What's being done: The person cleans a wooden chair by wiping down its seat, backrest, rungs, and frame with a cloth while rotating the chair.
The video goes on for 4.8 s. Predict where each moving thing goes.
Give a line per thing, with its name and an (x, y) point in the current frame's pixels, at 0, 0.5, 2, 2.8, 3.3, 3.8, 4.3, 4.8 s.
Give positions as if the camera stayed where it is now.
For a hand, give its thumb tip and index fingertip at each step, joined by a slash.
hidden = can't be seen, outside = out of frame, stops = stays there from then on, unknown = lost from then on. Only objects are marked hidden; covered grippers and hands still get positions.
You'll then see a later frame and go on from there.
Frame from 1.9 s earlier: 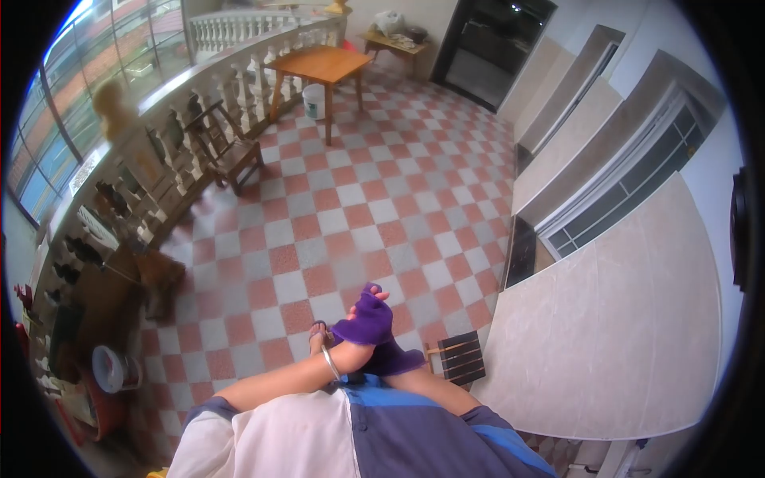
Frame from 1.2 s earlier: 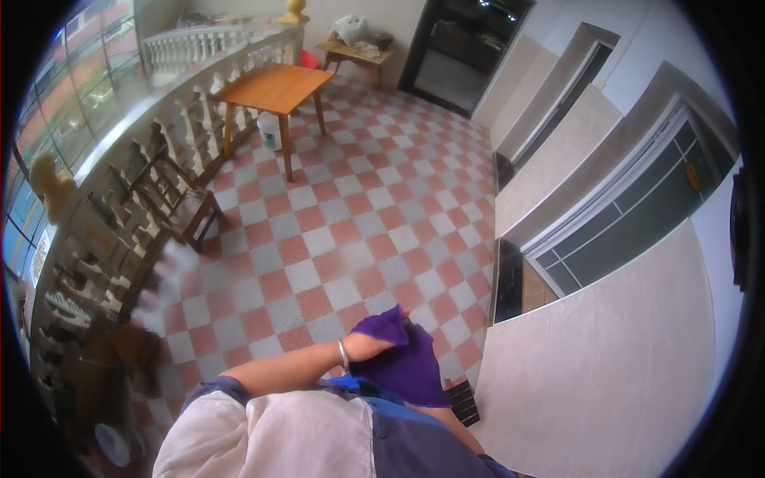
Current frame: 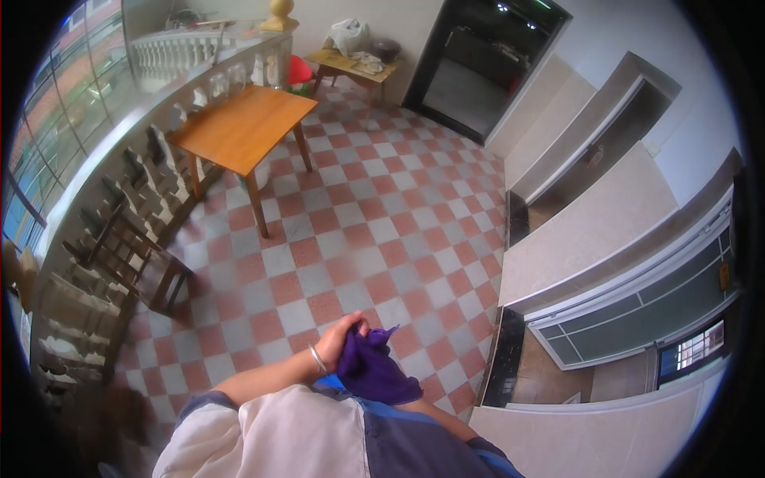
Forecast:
purple cloth: (373, 367) (330, 276) (103, 243) (102, 241) (88, 331) (113, 446) hidden hidden
brown wooden chair: (143, 265) (143, 265) (143, 265) (142, 270) (121, 343) (156, 444) outside hidden
left hand: (357, 312)/(362, 331) (297, 253)/(303, 248) (221, 356)/(224, 359) (195, 311)/(203, 314) (241, 372)/(247, 371) (268, 477)/(271, 477) (262, 473)/(265, 469) outside
right hand: (348, 355)/(347, 341) (313, 261)/(308, 263) (104, 254)/(100, 256) (93, 266)/(92, 265) (111, 378)/(112, 378) (164, 468)/(165, 468) outside unknown

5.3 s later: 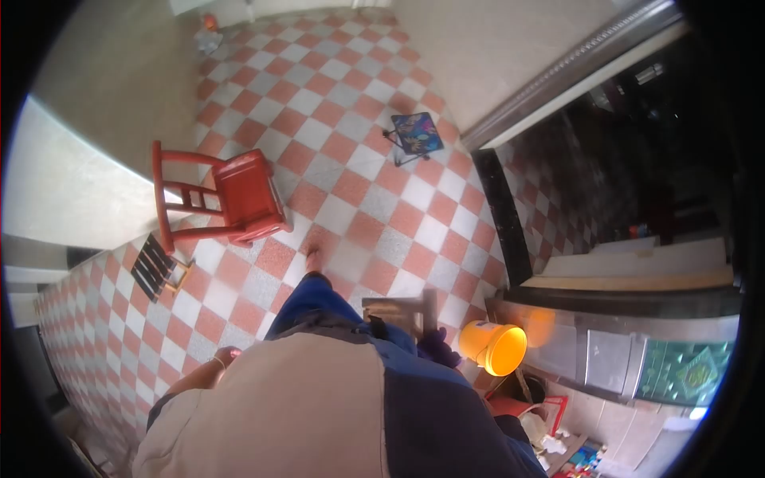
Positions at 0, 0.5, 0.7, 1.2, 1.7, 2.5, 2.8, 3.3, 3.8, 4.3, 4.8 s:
purple cloth: (438, 348) (387, 139) (363, 108) (329, 74) (282, 71) (290, 76) (319, 90) (308, 82) (275, 113) (329, 140) (349, 140)
brown wooden chair: (403, 317) (337, 117) (322, 95) (305, 87) (301, 108) (308, 118) (338, 112) (332, 113) (319, 135) (328, 133) (328, 133)
left hand: (241, 354)/(241, 350) (266, 219)/(267, 220) (269, 201)/(269, 202) (406, 180)/(404, 186) (404, 96)/(394, 102) (379, 123)/(373, 126) (399, 116)/(394, 119) (382, 132)/(375, 134) (395, 126)/(389, 125) (397, 125)/(392, 125) (348, 178)/(343, 180)
right hand: (415, 335)/(420, 326) (368, 147)/(369, 148) (350, 117)/(351, 120) (323, 81)/(316, 83) (280, 85)/(269, 81) (281, 79)/(275, 72) (315, 84)/(309, 82) (304, 77)/(295, 74) (265, 111)/(257, 108) (336, 143)/(329, 147) (360, 135)/(349, 140)

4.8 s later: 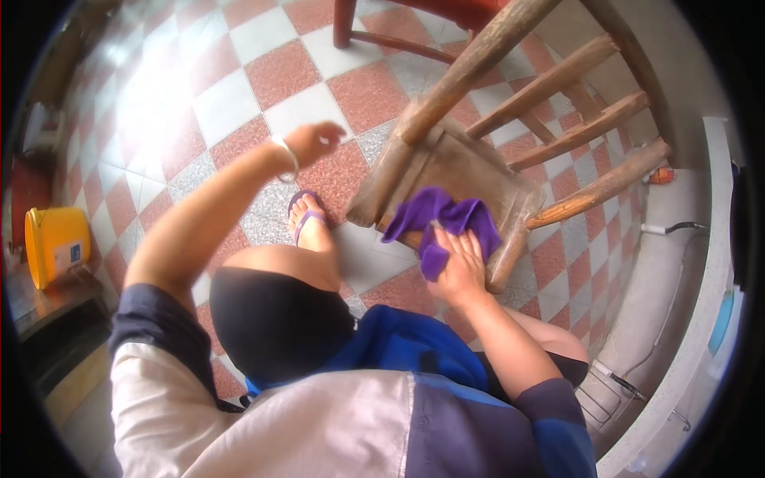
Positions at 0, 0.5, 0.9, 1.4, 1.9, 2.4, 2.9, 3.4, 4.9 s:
purple cloth: (440, 222) (443, 214) (440, 214) (441, 161) (440, 156) (441, 179) (434, 173) (386, 201) (451, 207)
brown wooden chair: (478, 167) (458, 163) (460, 165) (476, 161) (476, 168) (474, 162) (475, 163) (461, 161) (472, 164)
left hand: (340, 149)/(347, 141) (351, 215)/(359, 193) (370, 216)/(363, 183) (370, 190)/(360, 183) (372, 188)/(372, 189) (370, 187)/(374, 185) (371, 187)/(375, 185) (355, 185)/(364, 184) (353, 189)/(366, 200)
right hand: (434, 259)/(439, 223) (431, 258)/(440, 218) (431, 244)/(440, 216) (420, 163)/(426, 132) (424, 168)/(426, 144) (427, 202)/(430, 186) (420, 198)/(424, 192) (356, 224)/(357, 215) (453, 224)/(450, 214)

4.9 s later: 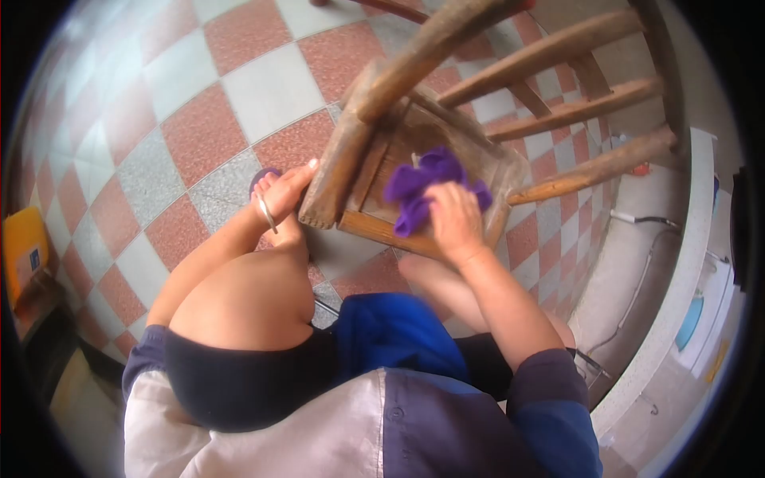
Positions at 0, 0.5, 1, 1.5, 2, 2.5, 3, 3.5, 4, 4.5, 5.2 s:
purple cloth: (428, 184) (450, 150) (409, 203) (448, 231) (505, 225) (496, 227) (449, 225) (457, 228) (395, 199) (423, 134) (463, 240)
brown wooden chair: (454, 137) (445, 139) (446, 150) (439, 151) (437, 159) (443, 162) (447, 155) (444, 160) (446, 150) (447, 149) (449, 157)
left hand: (315, 161)/(329, 173) (313, 160)/(326, 173) (329, 156)/(340, 163) (329, 160)/(336, 167) (338, 143)/(338, 148) (340, 153)/(331, 144) (354, 174)/(328, 137) (353, 174)/(319, 136) (347, 171)/(320, 137) (348, 172)/(315, 133) (343, 168)/(325, 135)
right hand: (429, 203)/(426, 192) (439, 163)/(442, 153) (377, 244)/(370, 242) (466, 247)/(467, 238) (514, 222)/(490, 210) (496, 245)/(504, 230) (463, 243)/(464, 225) (464, 242)/(463, 227) (406, 228)/(407, 210) (425, 164)/(435, 152) (473, 258)/(480, 245)

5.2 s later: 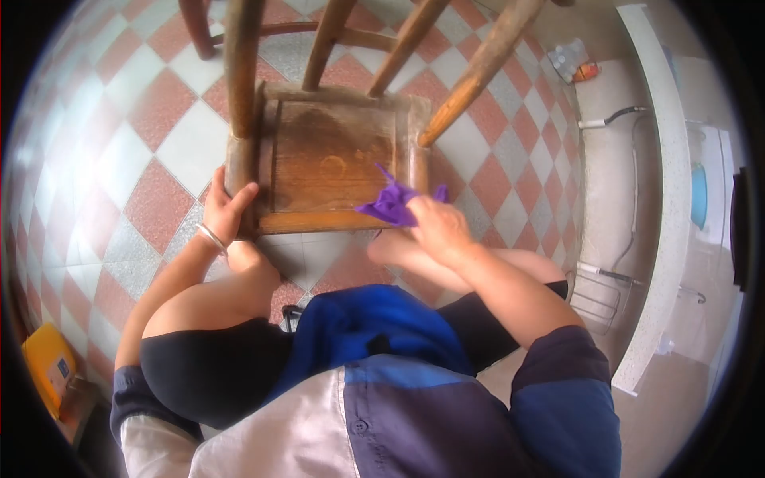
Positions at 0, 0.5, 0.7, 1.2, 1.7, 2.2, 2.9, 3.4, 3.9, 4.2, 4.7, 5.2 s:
purple cloth: (394, 203) (425, 181) (340, 236) (356, 113) (338, 147) (341, 134) (335, 153) (341, 150) (419, 241) (305, 255) (491, 135) (440, 144)
brown wooden chair: (344, 134) (334, 132) (319, 111) (313, 102) (313, 114) (307, 113) (306, 110) (308, 108) (325, 91) (325, 91) (336, 90) (327, 96)
left hand: (252, 185)/(234, 164) (231, 158)/(216, 137) (207, 102)/(182, 81) (230, 156)/(210, 124) (225, 169)/(207, 133) (221, 164)/(207, 129) (221, 162)/(208, 130) (221, 160)/(207, 130) (311, 231)/(324, 212) (363, 260)/(366, 206) (511, 138)/(511, 120) (483, 153)/(483, 127)
right hand: (413, 217)/(412, 202) (413, 190)/(415, 186) (377, 206)/(391, 197) (362, 117)/(364, 115) (350, 152)/(360, 145) (343, 140)/(348, 123) (364, 175)/(350, 162) (356, 184)/(343, 168) (446, 268)/(413, 229) (488, 333)/(518, 285) (614, 107)/(586, 66) (612, 109)/(587, 65)

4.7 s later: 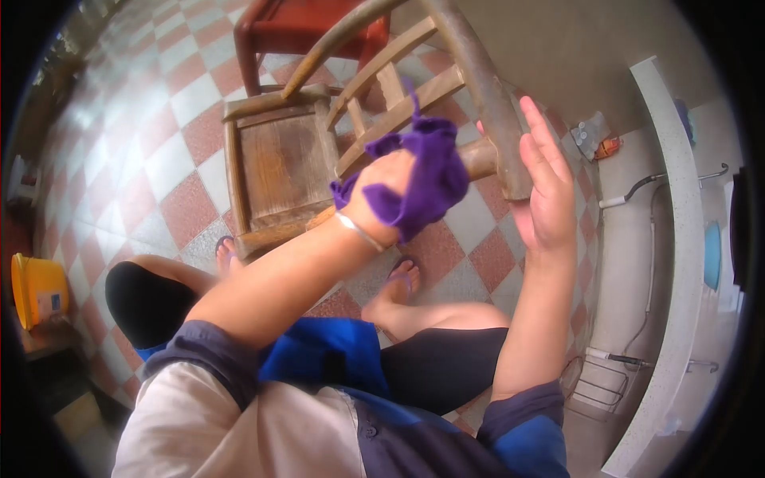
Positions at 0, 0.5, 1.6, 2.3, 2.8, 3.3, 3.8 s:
purple cloth: (421, 173) (381, 181) (348, 213) (396, 210) (426, 207) (299, 224) (313, 235)
brown wooden chair: (335, 143) (328, 148) (326, 149) (329, 142) (326, 133) (320, 153) (314, 152)
left hand: (439, 176)/(441, 161) (416, 189)/(417, 168) (371, 210)/(374, 199) (427, 207)/(430, 189) (465, 210)/(462, 208) (336, 235)/(328, 211) (346, 237)/(343, 204)
right hand: (532, 130)/(517, 104) (525, 131)/(513, 101) (524, 136)/(511, 102) (524, 144)/(519, 108) (511, 147)/(520, 115) (520, 158)/(512, 122) (520, 154)/(509, 118)

